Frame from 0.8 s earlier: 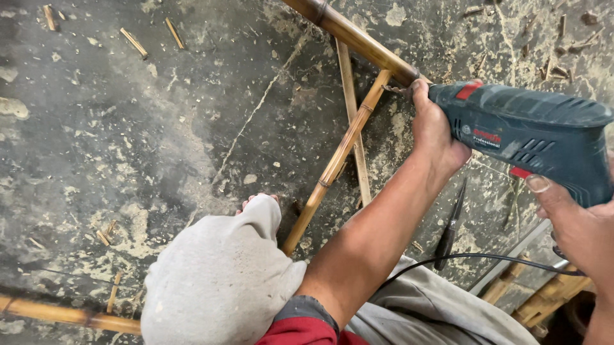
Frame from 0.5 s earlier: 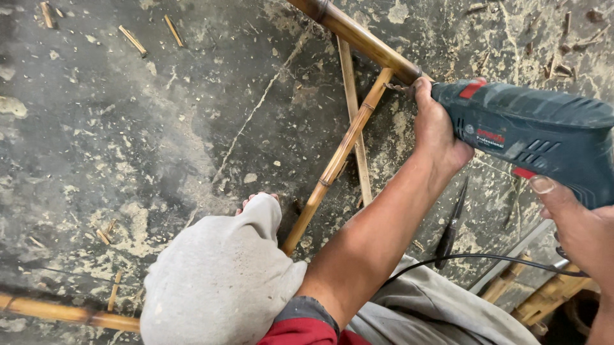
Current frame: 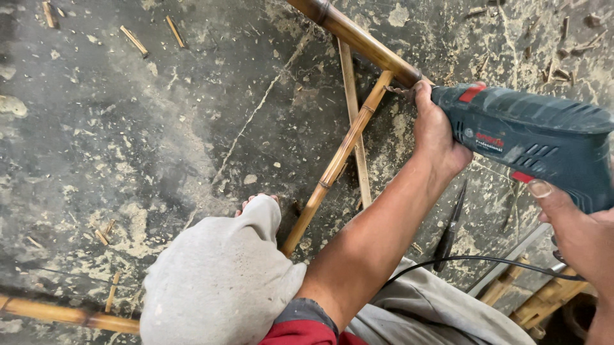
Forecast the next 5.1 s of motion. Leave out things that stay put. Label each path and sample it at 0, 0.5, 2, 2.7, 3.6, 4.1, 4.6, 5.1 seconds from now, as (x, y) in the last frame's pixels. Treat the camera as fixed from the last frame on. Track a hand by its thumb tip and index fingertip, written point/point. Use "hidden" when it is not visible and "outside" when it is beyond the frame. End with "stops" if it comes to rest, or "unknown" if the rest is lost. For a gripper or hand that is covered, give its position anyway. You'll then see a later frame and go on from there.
blue Bosch electric drill: (526, 128) (522, 138) (500, 168) (477, 166) (470, 165) (419, 183) (402, 182) (402, 181)
left hand: (416, 79)/(479, 88) (418, 83)/(477, 92) (453, 101)/(462, 125) (451, 102)/(458, 116) (446, 98)/(462, 118) (404, 127)/(436, 140) (388, 129)/(414, 139) (387, 128)/(415, 138)
right hand: (539, 181)/(547, 214) (531, 189)/(553, 175) (500, 220)/(530, 204) (484, 224)/(520, 180) (484, 226)/(516, 171) (429, 248)/(458, 194) (413, 248)/(437, 195) (417, 251)/(437, 193)

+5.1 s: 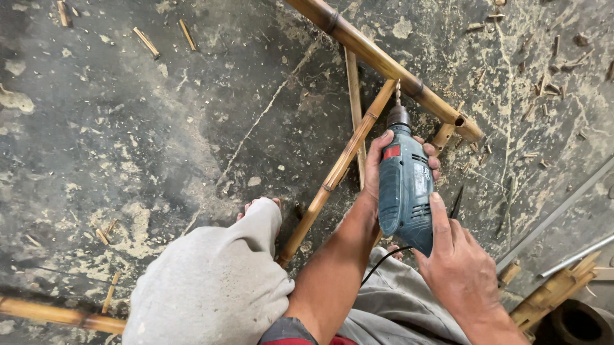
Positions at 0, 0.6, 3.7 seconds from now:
blue Bosch electric drill: (405, 184) (408, 182) (541, 85)
left hand: (391, 133)/(418, 143) (393, 130)/(422, 140) (464, 46)/(488, 59)
right hand: (418, 252)/(438, 196) (421, 248)/(442, 192) (561, 137)/(562, 116)

